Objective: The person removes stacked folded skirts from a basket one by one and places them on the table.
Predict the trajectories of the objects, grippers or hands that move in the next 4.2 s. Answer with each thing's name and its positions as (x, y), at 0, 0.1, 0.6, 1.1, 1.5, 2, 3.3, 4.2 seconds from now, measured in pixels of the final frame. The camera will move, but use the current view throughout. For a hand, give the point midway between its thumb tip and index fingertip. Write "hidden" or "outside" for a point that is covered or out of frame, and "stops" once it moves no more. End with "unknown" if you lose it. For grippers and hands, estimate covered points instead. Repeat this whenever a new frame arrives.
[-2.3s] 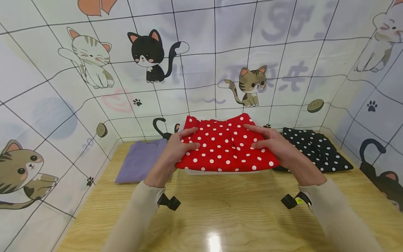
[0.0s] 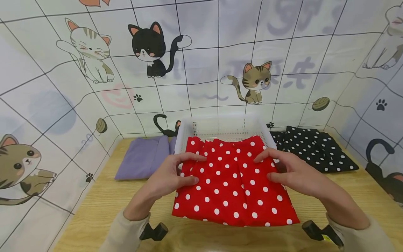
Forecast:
red skirt with white polka dots: (231, 182) (231, 183) (232, 186) (232, 193) (233, 201) (234, 216) (232, 218) (232, 218)
left hand: (205, 170) (205, 173) (205, 175) (206, 179) (206, 187) (208, 209) (203, 209) unknown
right hand: (262, 170) (262, 172) (260, 173) (259, 182) (264, 194) (271, 212) (265, 208) unknown

